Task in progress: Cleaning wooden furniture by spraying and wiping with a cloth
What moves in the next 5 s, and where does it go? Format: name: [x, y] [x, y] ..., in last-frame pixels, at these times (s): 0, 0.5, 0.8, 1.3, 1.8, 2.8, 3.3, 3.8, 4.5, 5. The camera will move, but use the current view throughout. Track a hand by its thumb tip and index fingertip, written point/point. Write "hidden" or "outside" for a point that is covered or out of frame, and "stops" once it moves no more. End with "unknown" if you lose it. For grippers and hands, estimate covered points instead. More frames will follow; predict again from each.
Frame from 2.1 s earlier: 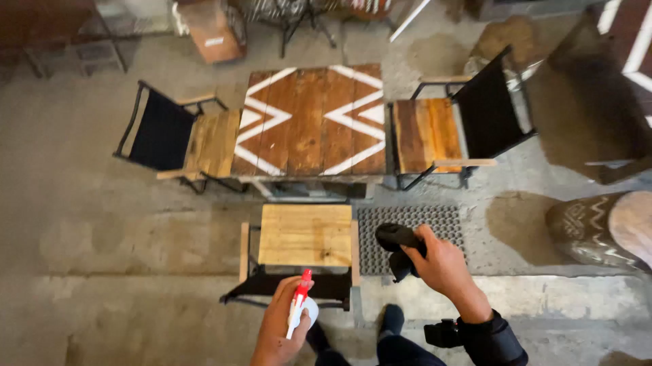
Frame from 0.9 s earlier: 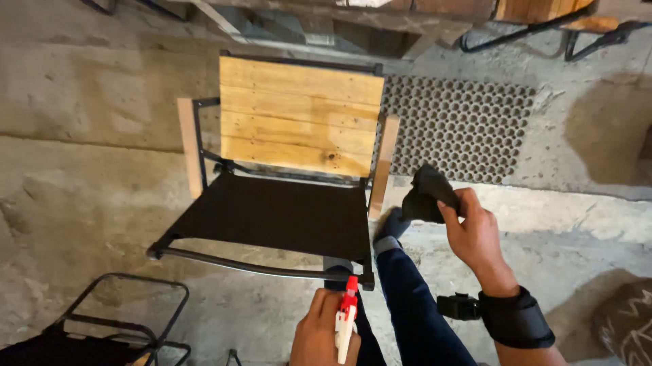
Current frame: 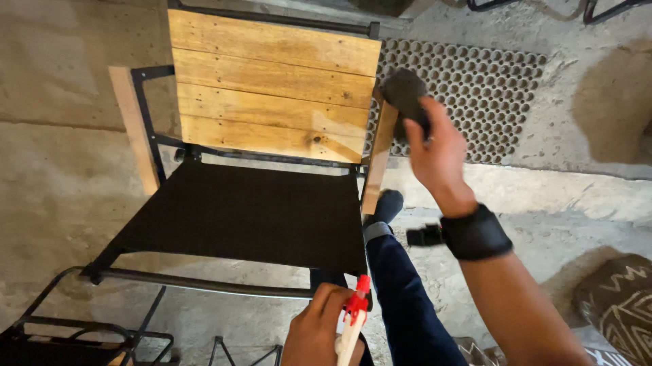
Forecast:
white spray bottle with red nozzle: [351, 327] [352, 326] [352, 325] [332, 340] outside [136, 222] [164, 94] [141, 38] [173, 25] outside
dark cleaning cloth: [405, 98] [371, 198] [370, 130] [378, 121] [430, 232] [353, 79] [249, 19] [273, 112] [239, 38] [315, 10]
left hand: [353, 337]/[353, 301] [352, 335]/[353, 294] [356, 340]/[350, 293] [335, 354]/[332, 310] outside/[261, 355] [142, 235]/[157, 175] [164, 113]/[185, 58] [130, 54]/[174, 14] [157, 40]/[207, 4] outside
right hand: [410, 122]/[423, 101] [377, 219]/[371, 206] [377, 153]/[377, 147] [378, 151]/[376, 136] [440, 237]/[445, 223] [363, 101]/[378, 74] [256, 56]/[244, 35] [254, 140]/[254, 138] [251, 64]/[248, 50] [300, 23]/[314, 15]

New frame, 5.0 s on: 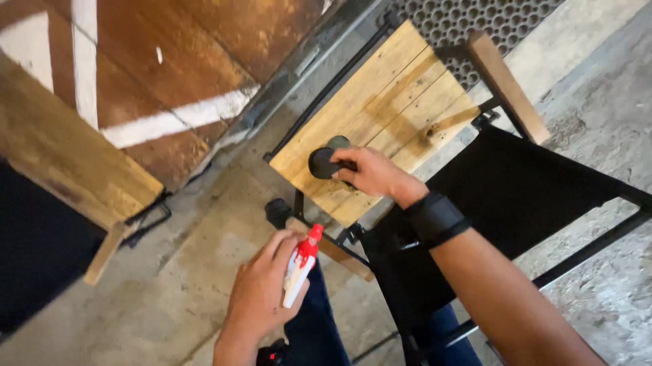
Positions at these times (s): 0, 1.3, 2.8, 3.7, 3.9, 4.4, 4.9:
white spray bottle with red nozzle: [298, 269] [228, 237] [248, 232] [263, 201] [267, 194] [276, 187] [284, 177]
dark cleaning cloth: [331, 162] [298, 173] [336, 163] [269, 192] [268, 167] [346, 63] [355, 68]
left hand: [306, 285]/[304, 233] [228, 246]/[247, 213] [233, 245]/[271, 209] [264, 211]/[288, 172] [265, 206]/[293, 166] [275, 183]/[297, 161] [286, 177]/[305, 149]
right hand: [335, 179]/[333, 163] [284, 194]/[275, 177] [318, 178]/[340, 149] [259, 213]/[262, 211] [264, 192]/[256, 172] [334, 79]/[341, 50] [342, 85]/[354, 55]

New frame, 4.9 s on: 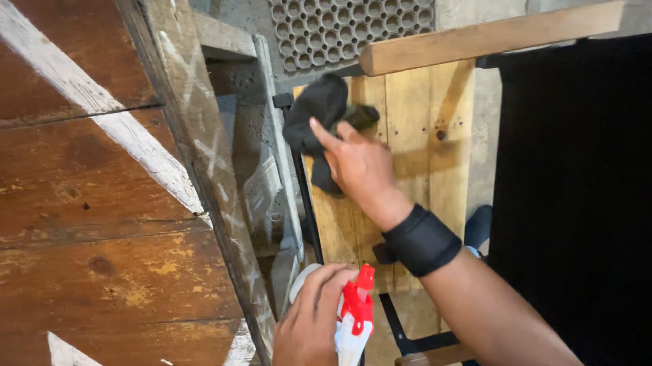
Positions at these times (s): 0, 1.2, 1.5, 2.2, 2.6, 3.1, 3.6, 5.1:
white spray bottle with red nozzle: [350, 320] [352, 323] [362, 319] [374, 327] [364, 322] [354, 329] [343, 328] [349, 334]
dark cleaning cloth: [325, 124] [427, 209] [448, 185] [476, 164] [446, 201] [433, 118] [449, 96] [344, 121]
left hand: [354, 310]/[347, 269] [353, 327]/[348, 292] [367, 324]/[361, 284] [360, 364]/[365, 308] [371, 327]/[362, 281] [367, 316]/[350, 282] [357, 312]/[336, 279] [363, 320]/[348, 286]
right hand: [330, 149]/[312, 117] [453, 221]/[435, 210] [455, 203]/[453, 186] [484, 189]/[492, 165] [448, 227]/[449, 204] [433, 114]/[440, 95] [430, 103]/[469, 56] [343, 152]/[319, 125]

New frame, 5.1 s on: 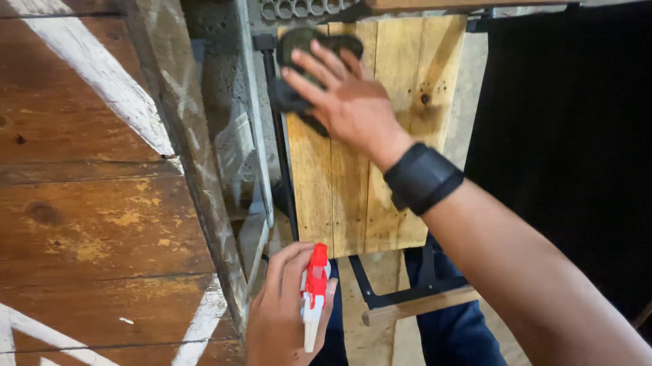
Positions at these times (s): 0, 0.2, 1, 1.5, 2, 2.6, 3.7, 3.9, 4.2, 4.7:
white spray bottle with red nozzle: [314, 298] [315, 296] [335, 308] [330, 307] [334, 301] [337, 297] [336, 296] [336, 294] [332, 291] [335, 283]
dark cleaning cloth: [311, 73] [300, 51] [441, 60] [415, 138] [418, 164] [417, 190] [380, 216] [360, 208] [349, 188] [309, 79]
left hand: [329, 283]/[313, 249] [331, 281]/[315, 245] [344, 302]/[332, 257] [345, 291]/[327, 256] [349, 287]/[333, 252] [354, 284]/[336, 247] [354, 281]/[332, 248] [354, 279]/[334, 246] [350, 280]/[331, 242] [354, 273]/[334, 239]
right hand: [310, 111]/[282, 75] [304, 86]/[284, 44] [444, 85]/[448, 42] [407, 160]/[416, 120] [413, 180]/[420, 161] [410, 206]/[417, 187] [368, 236]/[371, 235] [347, 237]/[354, 238] [338, 222]/[336, 209] [295, 88]/[295, 82]

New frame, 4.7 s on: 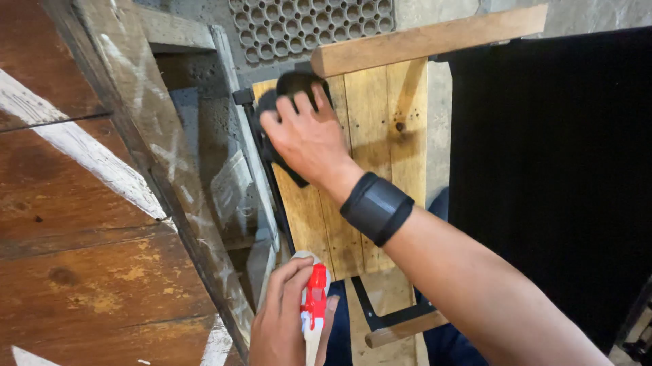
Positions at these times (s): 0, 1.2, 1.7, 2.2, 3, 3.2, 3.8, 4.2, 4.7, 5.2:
white spray bottle with red nozzle: [313, 308] [299, 324] outside outside outside outside outside outside outside outside
dark cleaning cloth: [290, 117] [406, 135] [409, 229] [359, 270] [315, 301] [303, 298] [310, 321] [318, 342] [297, 356] [283, 340]
left hand: [332, 298]/[312, 267] [320, 312]/[301, 276] [299, 364]/[278, 321] outside outside outside outside outside outside outside
right hand: [278, 126]/[278, 120] [415, 142]/[430, 111] [416, 229]/[416, 214] [373, 284]/[377, 251] [331, 311]/[321, 291] [320, 313]/[310, 289] [323, 333]/[324, 325] [334, 359]/[334, 351] outside [302, 356]/[298, 349]

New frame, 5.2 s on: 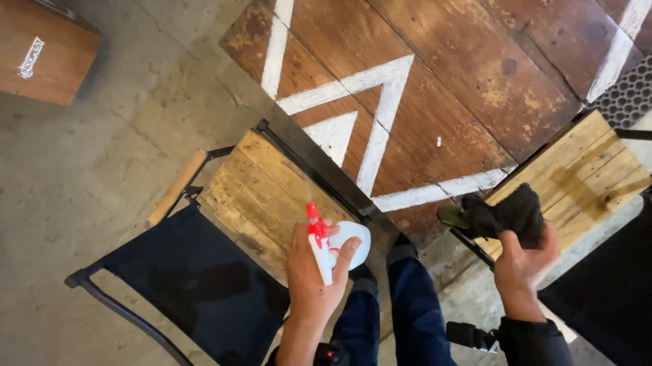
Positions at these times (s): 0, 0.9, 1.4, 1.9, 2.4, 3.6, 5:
white spray bottle with red nozzle: [338, 245] [460, 185] [496, 190] [519, 154] [524, 183] [419, 201] [394, 227]
dark cleaning cloth: [496, 216] [550, 187] [556, 178] [548, 185] [547, 174] [535, 95] [519, 118]
left hand: [357, 241]/[330, 229] [492, 186]/[457, 171] [543, 205]/[489, 184] [565, 168]/[516, 140] [566, 199]/[517, 169] [444, 214]/[412, 173] [411, 242]/[391, 197]
right hand: [509, 230]/[517, 223] [564, 199]/[577, 193] [571, 191]/[582, 175] [560, 196]/[571, 194] [559, 186]/[570, 176] [515, 118]/[524, 80] [528, 144]/[523, 105]

